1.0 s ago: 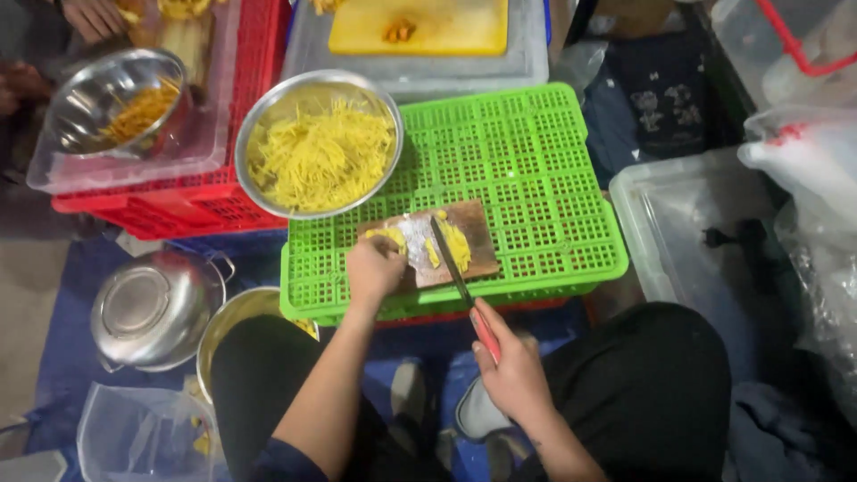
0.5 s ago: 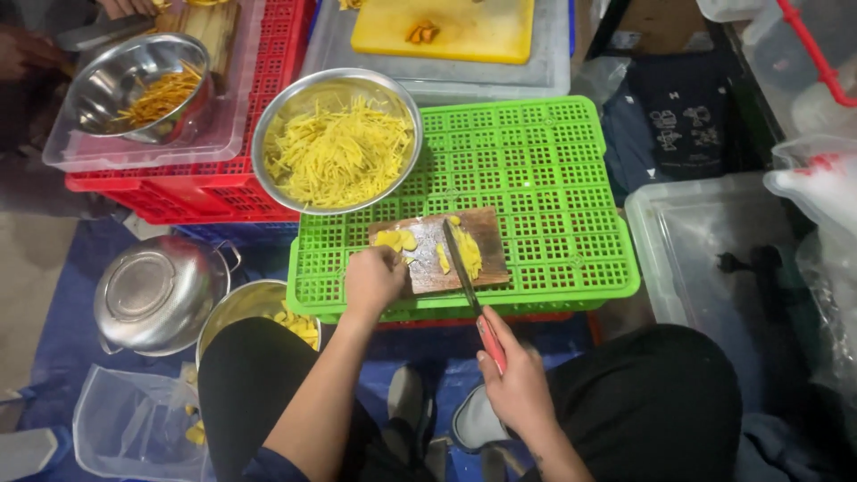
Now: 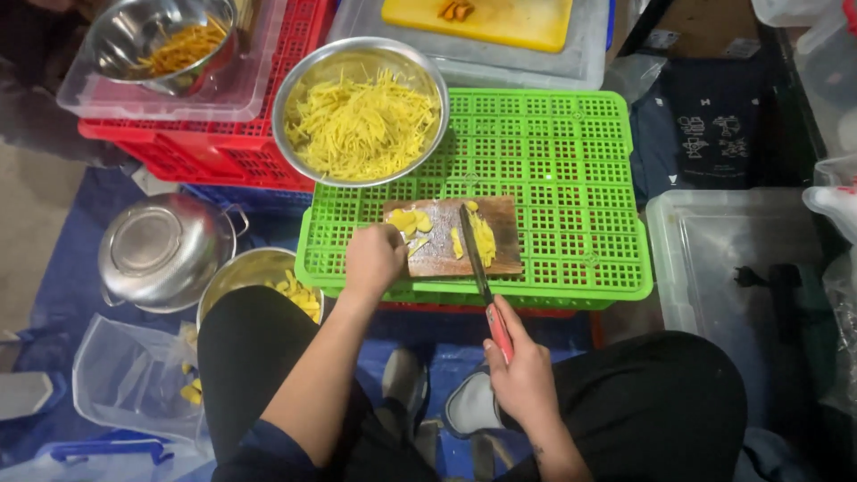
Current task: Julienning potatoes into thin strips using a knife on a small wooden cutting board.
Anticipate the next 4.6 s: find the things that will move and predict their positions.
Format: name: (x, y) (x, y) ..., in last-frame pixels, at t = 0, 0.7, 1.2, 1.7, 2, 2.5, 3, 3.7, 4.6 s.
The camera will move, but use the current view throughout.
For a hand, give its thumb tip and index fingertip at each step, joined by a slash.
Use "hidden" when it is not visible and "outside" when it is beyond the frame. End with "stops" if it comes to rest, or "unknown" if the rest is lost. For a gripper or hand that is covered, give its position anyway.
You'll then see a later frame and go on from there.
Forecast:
left hand: (401, 248)/(399, 251) (444, 287)/(423, 276) (434, 252)/(431, 261) (451, 260)/(451, 248) (455, 260)/(454, 243) (457, 260)/(450, 240) (461, 262)/(452, 252) (454, 248)/(456, 247) (454, 249)/(455, 246)

